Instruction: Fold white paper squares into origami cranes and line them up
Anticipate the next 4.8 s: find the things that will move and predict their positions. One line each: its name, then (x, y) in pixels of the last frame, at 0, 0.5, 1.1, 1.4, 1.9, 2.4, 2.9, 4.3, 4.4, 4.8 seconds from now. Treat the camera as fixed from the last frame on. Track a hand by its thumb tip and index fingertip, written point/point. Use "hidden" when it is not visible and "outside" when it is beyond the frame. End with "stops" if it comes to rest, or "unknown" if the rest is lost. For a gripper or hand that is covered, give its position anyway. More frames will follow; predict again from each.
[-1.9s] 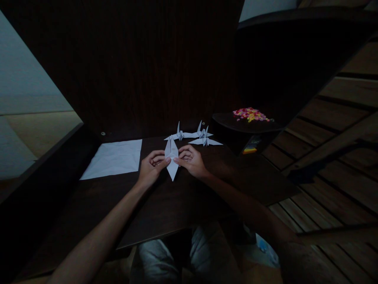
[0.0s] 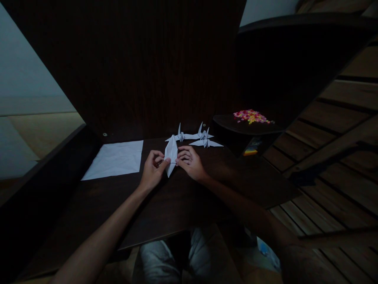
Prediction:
left hand: (171, 160)/(163, 157) (174, 161)/(168, 158) (173, 162)/(170, 160) (173, 162)/(171, 159) (165, 161)/(169, 159) (171, 163)/(169, 159) (172, 160)/(171, 162) (176, 167)/(178, 159) (175, 166)/(178, 160) (176, 165)/(173, 163)
right hand: (175, 161)/(179, 150) (175, 162)/(181, 152) (176, 161)/(179, 152) (176, 160)/(177, 155) (178, 160)/(174, 163) (175, 160)/(181, 152) (177, 159)/(186, 155) (176, 158)/(177, 157) (177, 158)/(179, 156) (177, 160)/(178, 159)

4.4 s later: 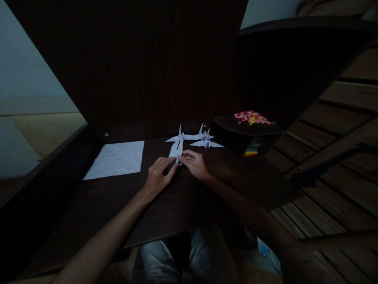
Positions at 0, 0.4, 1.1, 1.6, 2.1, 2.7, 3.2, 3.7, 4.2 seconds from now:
white origami crane: (175, 155) (173, 163) (176, 175) (176, 178) (176, 177) (176, 171) (174, 166) stops
left hand: (176, 167)/(179, 161) (176, 165)/(174, 164) (178, 179)/(181, 174) (177, 183)/(183, 179) (177, 182)/(182, 177) (178, 173)/(178, 170) (178, 168)/(175, 166) stops
right hand: (177, 158)/(180, 157) (178, 161)/(179, 160) (184, 162)/(182, 160) (186, 164)/(183, 163) (185, 163)/(182, 162) (183, 162)/(187, 160) (184, 151)/(184, 156) (182, 155)/(183, 150) (181, 154)/(181, 154)

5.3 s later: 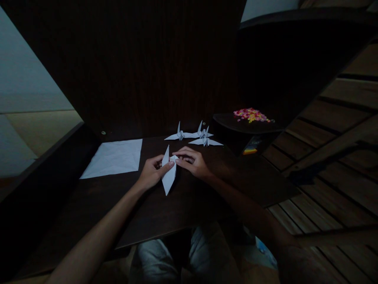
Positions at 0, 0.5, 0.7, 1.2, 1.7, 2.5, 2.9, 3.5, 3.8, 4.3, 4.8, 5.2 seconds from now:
right hand: (177, 162)/(172, 156) (178, 157)/(177, 163) (176, 161)/(178, 163) (175, 165)/(175, 162) (177, 166)/(174, 162) (177, 161)/(176, 163) (175, 163)/(175, 164) (176, 164)/(176, 158) (174, 163)/(175, 165) stops

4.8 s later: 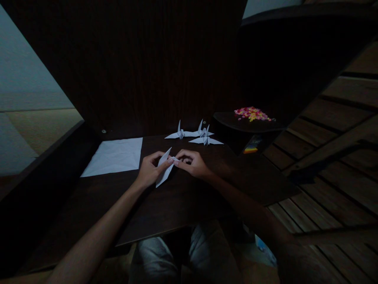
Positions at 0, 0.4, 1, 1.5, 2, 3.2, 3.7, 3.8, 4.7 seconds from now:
white origami crane: (165, 167) (166, 166) (166, 169) (164, 166) (162, 169) (172, 154) (172, 154) (173, 155) (176, 158)
left hand: (173, 161)/(172, 159) (174, 162)/(173, 158) (174, 162)/(174, 160) (171, 158)/(171, 159) (170, 157)/(170, 158) (170, 155)/(166, 151) (171, 158)/(166, 150) (172, 159)/(168, 151) (174, 164)/(173, 153)
right hand: (175, 164)/(175, 162) (174, 162)/(176, 161) (174, 160)/(175, 161) (174, 161)/(174, 163) (171, 165)/(172, 162) (177, 155)/(178, 156) (182, 150)/(176, 146) (181, 150)/(176, 147) (178, 155)/(177, 152)

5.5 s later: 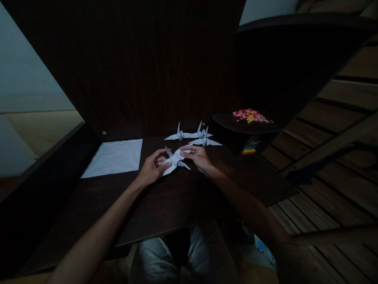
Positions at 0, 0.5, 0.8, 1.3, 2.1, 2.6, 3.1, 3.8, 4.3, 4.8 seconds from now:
white origami crane: (175, 159) (174, 161) (173, 162) (174, 164) (169, 160) (168, 158) (170, 159) (167, 159) (173, 151) (182, 143)
left hand: (173, 165)/(171, 151) (171, 165)/(170, 150) (170, 165)/(169, 151) (170, 167)/(170, 154) (162, 160)/(158, 153) (156, 155)/(155, 152) (160, 165)/(160, 164) (150, 161)/(152, 152) (147, 157)/(150, 150) (147, 157)/(151, 151)
right hand: (180, 154)/(180, 150) (179, 157)/(178, 151) (178, 158)/(175, 150) (178, 157)/(177, 152) (179, 155)/(178, 151) (180, 157)/(178, 154) (177, 164)/(175, 155) (164, 162)/(166, 156) (177, 150)/(174, 148) (184, 141)/(182, 139)

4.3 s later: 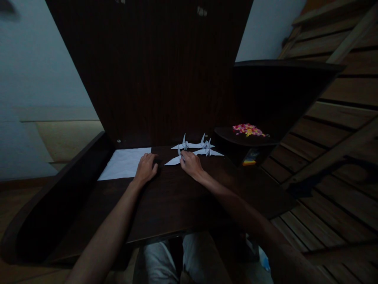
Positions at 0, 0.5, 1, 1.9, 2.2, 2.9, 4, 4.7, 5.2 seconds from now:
white origami crane: (180, 159) (187, 152) stops
white paper square: (126, 163) (126, 163) (126, 163) (126, 163) (125, 164) (168, 183) (178, 170) (175, 183) (177, 181)
left hand: (156, 164)/(159, 158) (156, 164)/(159, 158) (152, 161)/(146, 156) (147, 164)/(146, 165) (148, 162)/(146, 162) (191, 195)/(187, 196) (161, 172)/(159, 172) (164, 170)/(166, 174) (170, 185)/(169, 174)
right hand: (183, 158)/(180, 156) (189, 150)/(187, 148) (190, 156)/(196, 150) (188, 171)/(190, 175) (187, 171)/(189, 175) (184, 177)/(182, 171) (202, 155)/(187, 162) (182, 181)/(179, 172) (183, 174)/(182, 169)

